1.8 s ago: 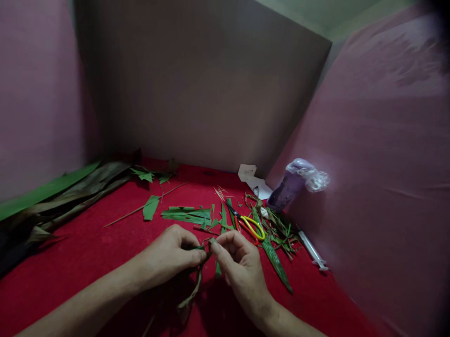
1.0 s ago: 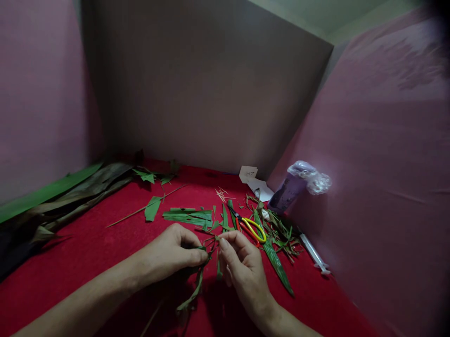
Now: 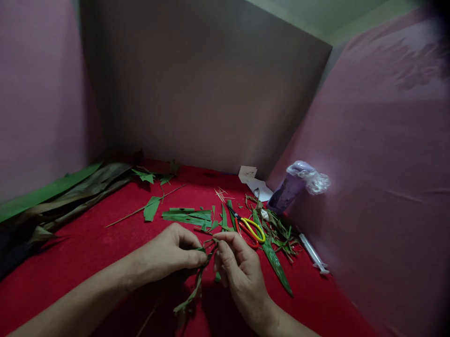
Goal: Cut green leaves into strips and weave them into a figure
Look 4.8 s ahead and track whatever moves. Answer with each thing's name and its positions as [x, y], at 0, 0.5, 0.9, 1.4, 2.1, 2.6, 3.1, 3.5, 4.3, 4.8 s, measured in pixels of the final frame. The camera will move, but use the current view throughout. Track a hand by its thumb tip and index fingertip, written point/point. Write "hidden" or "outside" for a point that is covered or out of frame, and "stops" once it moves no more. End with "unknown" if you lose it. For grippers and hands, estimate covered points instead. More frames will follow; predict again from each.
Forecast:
left hand: [209, 258]/[194, 271] [208, 256]/[192, 268] [207, 258]/[196, 272] [200, 264]/[192, 274] [203, 270]/[201, 283] [206, 258]/[193, 269] [206, 259]/[196, 272] [203, 261]/[192, 274] [197, 271]/[191, 281] [201, 270]/[189, 282]
right hand: [222, 242]/[214, 242] [221, 249]/[214, 237] [223, 258]/[212, 244] [220, 250]/[211, 244] [219, 248]/[208, 246] [222, 257]/[224, 238] [223, 254]/[221, 250] [222, 251]/[219, 250] [222, 256]/[217, 251] [219, 251]/[211, 250]

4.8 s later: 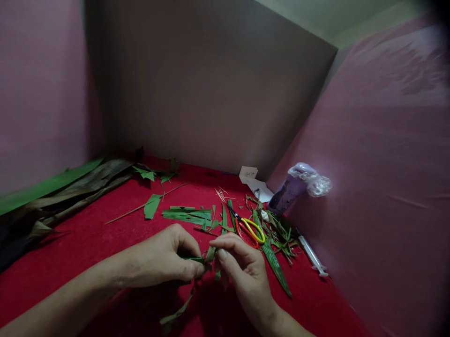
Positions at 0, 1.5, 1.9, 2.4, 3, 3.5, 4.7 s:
woven green leaf figure: [202, 262] [201, 250] [202, 240] [203, 241] [202, 238] [203, 237] [207, 253]
left hand: [201, 270]/[189, 281] [210, 254]/[210, 244] [213, 240]/[208, 232] [214, 248]/[204, 247] [210, 245]/[204, 244] [212, 241]/[208, 241] [215, 262]/[220, 240]
right hand: [220, 251]/[212, 249] [215, 247]/[207, 255] [214, 246]/[212, 246] [216, 245]/[218, 250] [212, 250]/[219, 260] [214, 253]/[220, 262] [224, 240]/[225, 248]

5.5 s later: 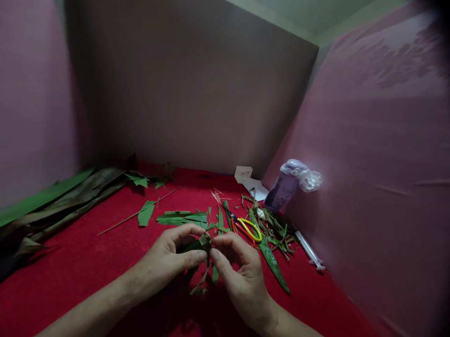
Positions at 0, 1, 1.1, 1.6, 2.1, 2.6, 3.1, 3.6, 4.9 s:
woven green leaf figure: [199, 247] [199, 249] [202, 251] [207, 263] [203, 258] [208, 265] [210, 270] [210, 273] [213, 281]
left hand: [208, 255]/[209, 240] [205, 253]/[210, 251] [203, 252]/[210, 249] [198, 256]/[213, 264] [204, 257]/[211, 260] [200, 264]/[220, 266] [196, 265]/[213, 271] [205, 267]/[209, 276] [210, 270]/[213, 285]
right hand: [213, 252]/[211, 248] [217, 262]/[213, 250] [219, 264]/[213, 255] [222, 272]/[214, 264] [219, 273]/[214, 258] [218, 280]/[214, 267] [224, 281]/[216, 273] [222, 278]/[214, 277] [217, 282]/[220, 285]

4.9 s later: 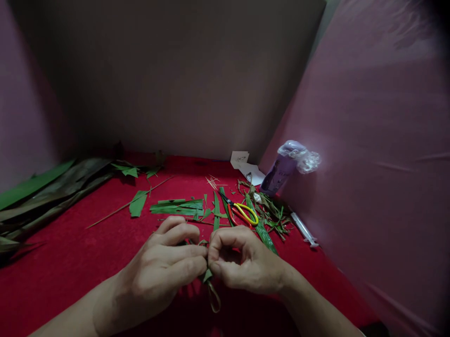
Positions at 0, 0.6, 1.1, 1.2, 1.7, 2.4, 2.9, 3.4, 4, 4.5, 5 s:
woven green leaf figure: [207, 270] [206, 260] [203, 258] [203, 259] [205, 264] [207, 265] [204, 258] [205, 259] [207, 269] [210, 276] [210, 275]
left hand: [202, 260]/[207, 272] [195, 258]/[203, 265] [189, 259]/[203, 262] [188, 260]/[202, 263] [190, 267]/[205, 267] [191, 263]/[205, 268] [199, 255]/[208, 259] [191, 260]/[205, 262] [189, 269]/[199, 273] [191, 261]/[205, 279] unknown
right hand: [211, 269]/[215, 272] [214, 256]/[212, 258] [213, 267]/[208, 278] [214, 269]/[209, 281] [212, 267]/[213, 266] [216, 264]/[213, 272] [218, 267]/[210, 271] [217, 266]/[212, 270] [218, 271]/[217, 277] [217, 282]/[221, 278] [211, 266]/[218, 270]

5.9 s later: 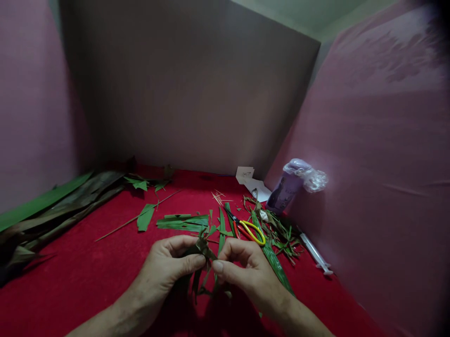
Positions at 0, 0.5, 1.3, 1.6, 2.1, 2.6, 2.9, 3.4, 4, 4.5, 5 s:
left hand: [209, 260]/[209, 250] [213, 261]/[211, 255] [214, 264]/[212, 262] [214, 261]/[213, 259] [212, 262]/[212, 256] [208, 262]/[211, 249] [211, 260]/[209, 249] [214, 261]/[214, 257] [211, 263]/[212, 259] [209, 260]/[209, 251] [210, 253]/[207, 246]
right hand: [212, 262]/[225, 272] [213, 269]/[225, 273] [212, 259]/[223, 272] [213, 257]/[224, 271] [213, 259]/[221, 275] [215, 262]/[216, 271] [215, 261]/[215, 269] [215, 256]/[218, 266] [214, 261]/[215, 264] [215, 259]/[219, 271] [215, 252]/[221, 265]

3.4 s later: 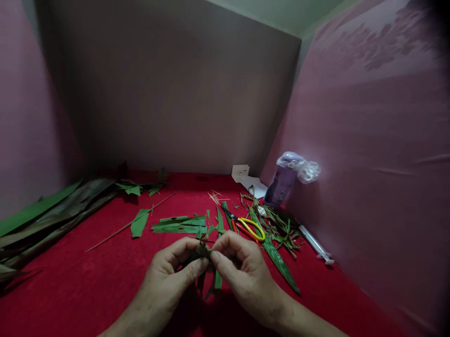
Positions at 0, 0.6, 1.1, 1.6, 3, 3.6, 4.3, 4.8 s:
left hand: [212, 260]/[211, 256] [208, 262]/[209, 258] [206, 259]/[206, 250] [206, 252]/[204, 245] [207, 255]/[210, 255] [210, 257]/[211, 259] [208, 259]/[209, 257] [201, 271]/[211, 275]
right hand: [213, 254]/[216, 265] [211, 260]/[213, 263] [213, 257]/[217, 270] [212, 251]/[219, 263] [208, 257]/[211, 262] [207, 252]/[214, 258] [208, 249]/[214, 254] [224, 253]/[221, 236]

